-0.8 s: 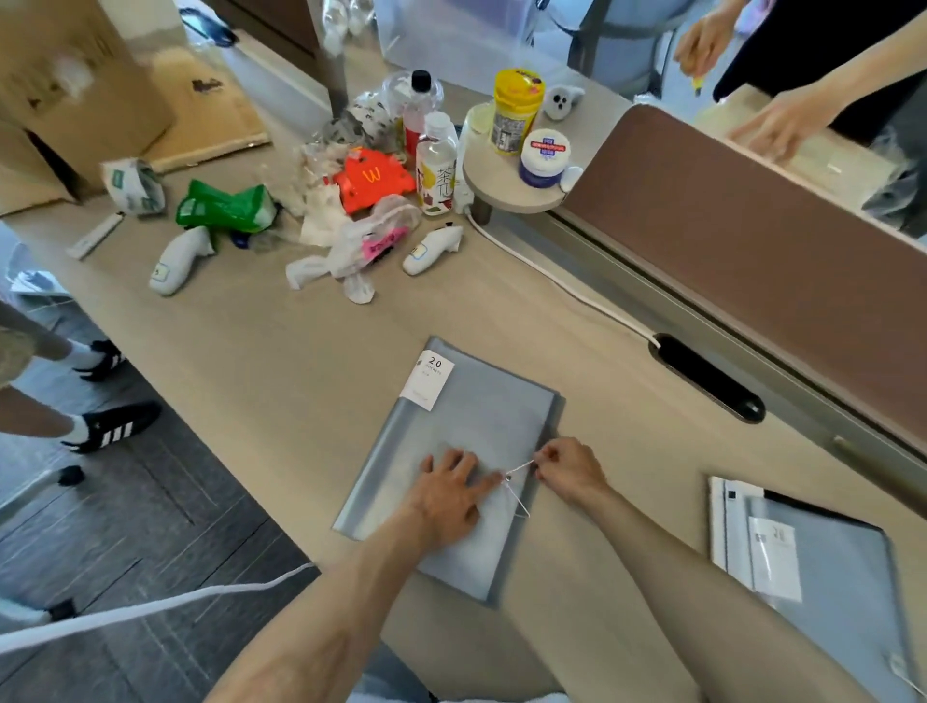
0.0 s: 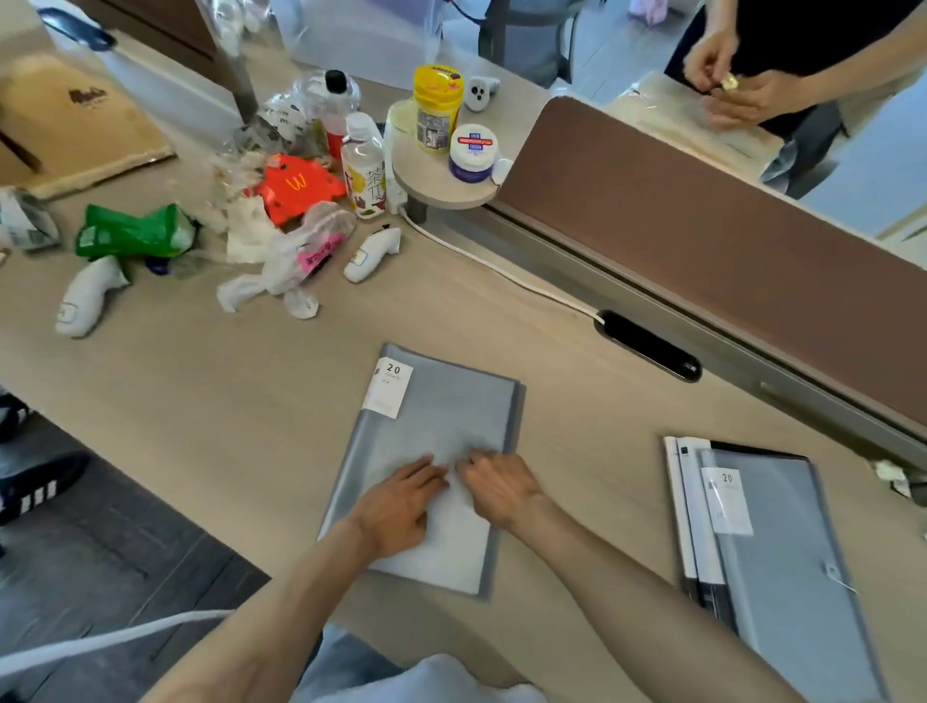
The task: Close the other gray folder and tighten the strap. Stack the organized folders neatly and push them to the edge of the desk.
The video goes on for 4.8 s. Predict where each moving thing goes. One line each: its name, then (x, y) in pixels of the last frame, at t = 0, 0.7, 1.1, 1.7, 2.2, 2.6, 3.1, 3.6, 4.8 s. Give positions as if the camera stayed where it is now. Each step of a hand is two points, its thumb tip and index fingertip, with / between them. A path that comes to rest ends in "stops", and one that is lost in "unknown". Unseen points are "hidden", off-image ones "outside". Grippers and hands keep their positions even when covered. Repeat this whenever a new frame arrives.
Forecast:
gray folder with elastic strap: (430, 464) (430, 463) (427, 466) (427, 465) (427, 466) (430, 466) (426, 473) (520, 450) (802, 595)
left hand: (416, 514)/(439, 502) (418, 518)/(433, 502) (421, 521)/(434, 500) (422, 523)/(433, 502) (431, 512)/(446, 468) (417, 500)/(438, 477) (375, 459)/(357, 415) (494, 425)/(489, 415) (770, 572)/(703, 527)
right hand: (481, 479)/(468, 465) (493, 464)/(499, 470) (496, 479)/(499, 485) (492, 483)/(496, 493) (490, 481)/(495, 493) (480, 500)/(492, 492) (487, 511)/(499, 472) (615, 469)/(587, 473) (848, 571)/(838, 573)

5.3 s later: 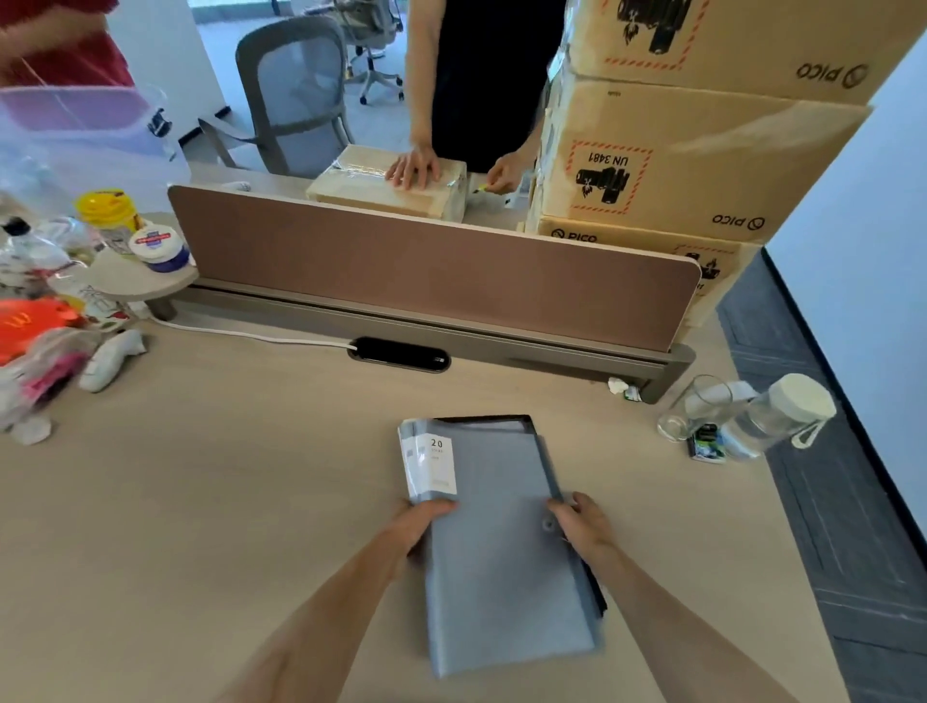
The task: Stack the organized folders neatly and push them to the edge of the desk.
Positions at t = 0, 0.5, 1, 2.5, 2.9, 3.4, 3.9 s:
gray folder with elastic strap: (501, 539) (400, 497) (357, 435) (540, 470) (582, 484) (595, 477) (595, 475)
stack of gray and black folders: (507, 528) (413, 490) (382, 411) hidden hidden hidden hidden
left hand: (461, 504)/(445, 504) (356, 465)/(359, 441) (306, 428)/(299, 368) (507, 436)/(481, 407) (551, 441)/(516, 424) (564, 430)/(534, 420) (566, 429)/(533, 419)
right hand: (544, 501)/(559, 511) (459, 457)/(484, 471) (416, 438)/(446, 417) (571, 453)/(618, 455) (602, 452)/(642, 457) (620, 449)/(656, 452) (627, 443)/(665, 453)

